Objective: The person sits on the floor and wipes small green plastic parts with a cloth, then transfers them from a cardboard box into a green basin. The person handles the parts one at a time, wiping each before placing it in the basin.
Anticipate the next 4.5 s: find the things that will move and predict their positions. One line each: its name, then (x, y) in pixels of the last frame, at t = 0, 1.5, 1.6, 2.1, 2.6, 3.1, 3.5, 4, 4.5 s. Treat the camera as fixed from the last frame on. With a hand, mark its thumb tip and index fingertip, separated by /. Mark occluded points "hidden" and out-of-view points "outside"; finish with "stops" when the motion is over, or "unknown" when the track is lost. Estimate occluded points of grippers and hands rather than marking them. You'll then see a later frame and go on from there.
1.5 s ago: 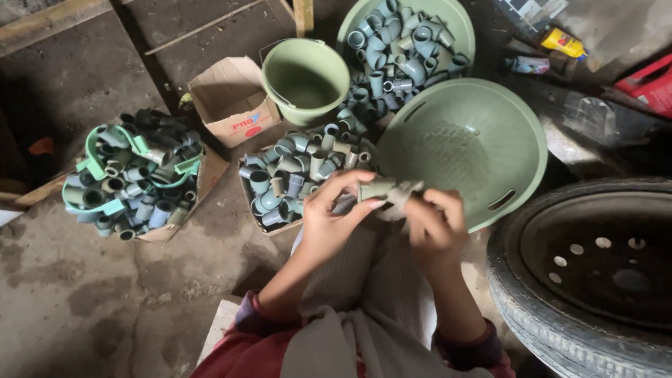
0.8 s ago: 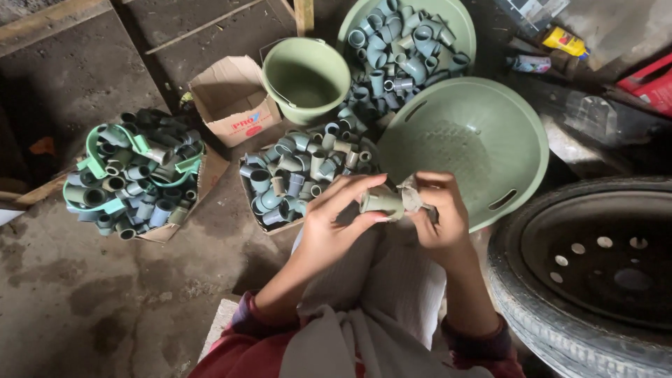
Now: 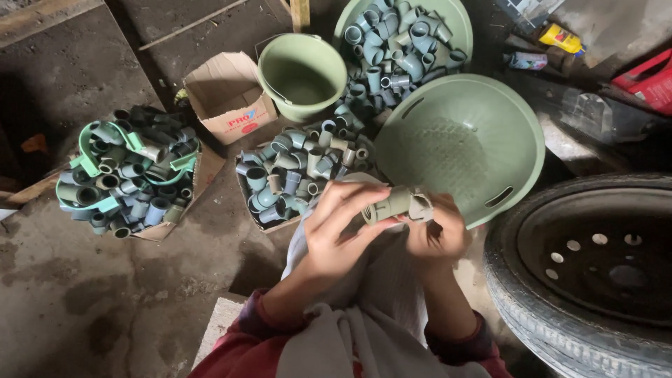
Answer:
olive green pipe fitting: (386, 206) (389, 210) (389, 209) (390, 207) (395, 214) (395, 212) (381, 202) (389, 220) (369, 195)
beige wiping cloth: (420, 207) (410, 218) (411, 218) (417, 211) (420, 219) (410, 228) (398, 207) (414, 206) (392, 191)
left hand: (399, 218)/(387, 192) (394, 218)/(387, 196) (394, 218)/(390, 196) (398, 216)/(394, 194) (401, 225)/(401, 201) (400, 227)/(397, 201) (393, 225)/(387, 195) (406, 231)/(394, 205) (347, 194)/(375, 180)
right hand: (399, 201)/(412, 207) (418, 207)/(420, 202) (412, 206)/(420, 201) (431, 211)/(415, 202) (420, 218)/(425, 223) (428, 218)/(425, 222) (387, 223)/(387, 218) (398, 224)/(404, 229) (364, 234)/(369, 214)

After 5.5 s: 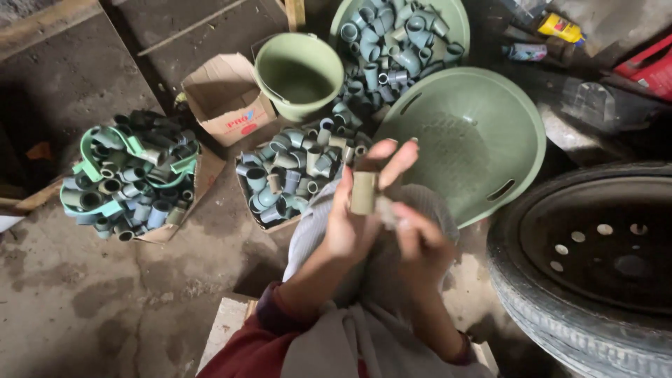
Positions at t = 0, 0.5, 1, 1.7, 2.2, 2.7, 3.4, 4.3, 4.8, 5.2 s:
olive green pipe fitting: (363, 193) (372, 195) (353, 186) (345, 113) (326, 134) hidden hidden hidden hidden hidden
beige wiping cloth: (386, 213) (390, 212) (379, 229) (398, 261) (398, 261) (398, 261) (398, 261) (398, 261) hidden hidden
cardboard box full of pipe fittings: (298, 171) (298, 171) (298, 171) (298, 171) (298, 171) (298, 171) (298, 171) (308, 166) (296, 173) (275, 182)
left hand: (345, 169)/(385, 141) (365, 202)/(386, 173) (352, 185)/(366, 149) (344, 122)/(342, 103) (314, 136)/(319, 124) (323, 143)/(331, 129) (331, 135)/(333, 127) (245, 196)/(240, 190) (232, 209)/(233, 206) (215, 225)/(217, 222)
right hand: (402, 218)/(397, 209) (387, 221)/(382, 223) (403, 208)/(393, 197) (354, 120)/(352, 97) (328, 147)/(332, 133) (388, 142)/(390, 134) (412, 187)/(416, 187) (360, 127)/(359, 139) (357, 134)/(360, 142) (331, 138)/(335, 146)

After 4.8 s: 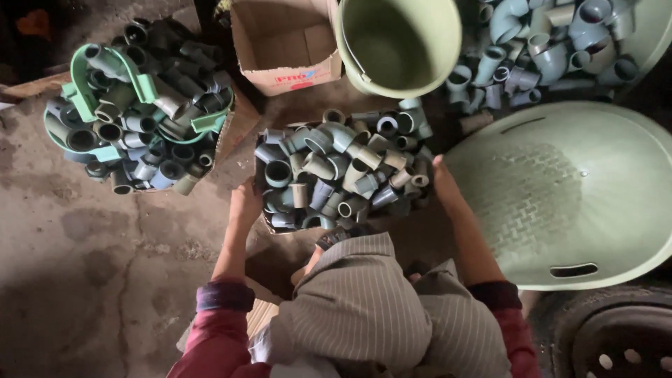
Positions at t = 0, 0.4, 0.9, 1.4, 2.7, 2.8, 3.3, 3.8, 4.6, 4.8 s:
cardboard box full of pipe fittings: (344, 172) (317, 178) (305, 185) (300, 188) stops
beige pipe coupling: (186, 184) (186, 184) (186, 184) (186, 184) (223, 161) (225, 162) (216, 171) (200, 184) (227, 186) (227, 186)
left hand: (256, 187)/(258, 181) (232, 202)/(235, 197) (227, 216)/(230, 207) (216, 203)/(207, 189) (245, 182)/(238, 151) (249, 185)/(240, 158) (241, 188)/(233, 173) (211, 170)/(202, 181) (195, 200)/(170, 192) (199, 193)/(177, 190)
right hand: (440, 154)/(436, 157) (406, 149)/(403, 152) (388, 150)/(395, 150) (398, 119)/(392, 122) (372, 122)/(367, 115) (374, 124)/(369, 117) (376, 125)/(366, 121) (383, 124)/(374, 122) (386, 133)/(379, 134) (391, 135)/(393, 142)

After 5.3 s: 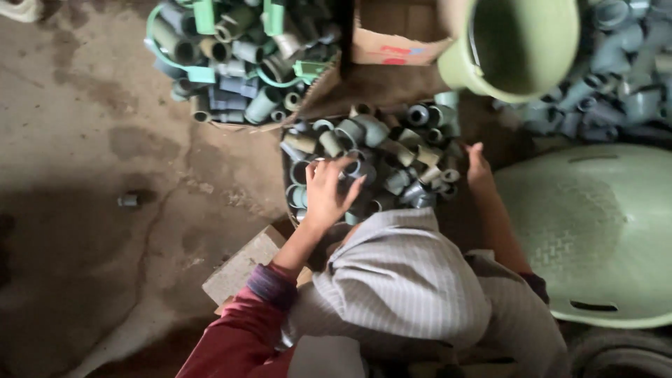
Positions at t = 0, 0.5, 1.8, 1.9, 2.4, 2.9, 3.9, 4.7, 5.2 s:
cardboard box full of pipe fittings: (373, 163) (373, 163) (373, 163) (373, 163) (365, 167) (326, 164) (322, 155) stops
empty cardboard box with red logo: (401, 29) (401, 29) (401, 29) (401, 29) (401, 29) (401, 29) (401, 29) outside outside
blue-grey pipe coupling: (356, 169) (371, 173) (371, 173) (371, 173) (371, 173) (371, 173) (371, 173) hidden hidden
left hand: (363, 181)/(352, 159) (321, 171)/(313, 159) (358, 177)/(357, 170) (360, 180)/(359, 171) (263, 164)/(264, 151) (240, 189)/(236, 169) (197, 182)/(193, 176) (343, 5)/(344, 13) outside
right hand: (474, 138)/(459, 146) (485, 144)/(459, 147) (478, 163)/(472, 154) (478, 157)/(471, 153) (462, 132)/(430, 144) (416, 120)/(388, 124) (447, 107)/(432, 100) (414, 53)/(407, 50) (504, 21)/outside

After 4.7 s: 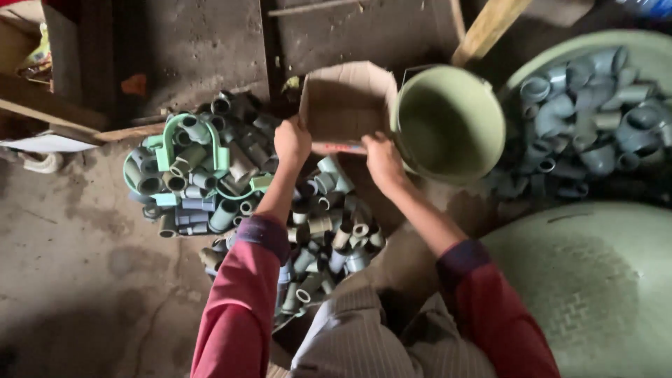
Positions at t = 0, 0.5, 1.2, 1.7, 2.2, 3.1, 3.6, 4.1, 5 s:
beige wiping cloth: outside outside outside outside outside outside outside (534, 344) (485, 257)
empty cardboard box with red logo: (349, 107) (383, 83) (473, 235) (451, 227) stops
broken green basin with handle slots: (583, 289) (583, 289) (583, 289) (583, 289) (583, 289) (601, 296) outside outside (656, 287)
left hand: (301, 123)/(304, 127) (283, 108)/(272, 72) (411, 257)/(407, 222) (403, 263)/(400, 234) outside (505, 262)/(485, 240) (551, 251)/(540, 222) (569, 239)/(558, 236) (529, 203)/(550, 170)
right hand: (370, 148)/(364, 147) (399, 150)/(386, 136) (492, 294)/(484, 286) (537, 335)/(539, 315) outside outside outside (597, 337)/(582, 336) (503, 265)/(498, 260)

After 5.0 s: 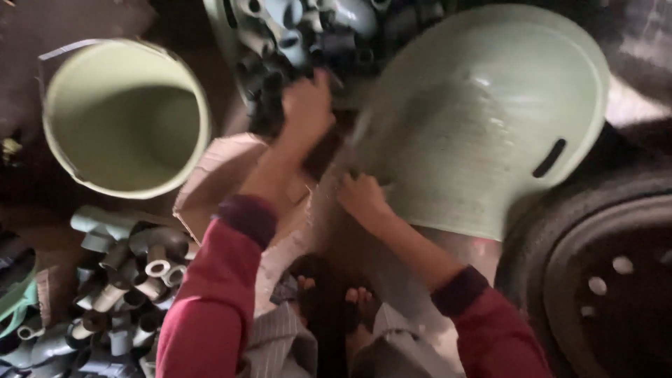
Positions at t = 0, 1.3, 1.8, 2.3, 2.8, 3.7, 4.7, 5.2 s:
beige wiping cloth: (357, 181) (360, 163) (279, 197) (261, 205) stops
broken green basin with handle slots: (478, 124) (444, 161) stops
grey-blue pipe elbow fittings: hidden hidden hidden (337, 16) (341, 10) (445, 177) (445, 170) (445, 170)
grey-blue pipe fitting: hidden (286, 59) (286, 59) (286, 59) (293, 44) (407, 148) (391, 151) (391, 151)
left hand: (328, 118)/(316, 72) (345, 167)/(346, 141) (222, 201)/(230, 183) (262, 106)/(257, 87) (308, 61)/(271, 35) (410, 157)/(391, 139) (268, 119)/(258, 76) (255, 105)/(257, 73)
right hand: (349, 192)/(344, 190) (368, 156)/(367, 135) (292, 177)/(296, 170) (326, 77)/(332, 44) (345, 30)/outside (455, 168)/(461, 167) (268, 122)/(281, 79) (270, 108)/(296, 60)

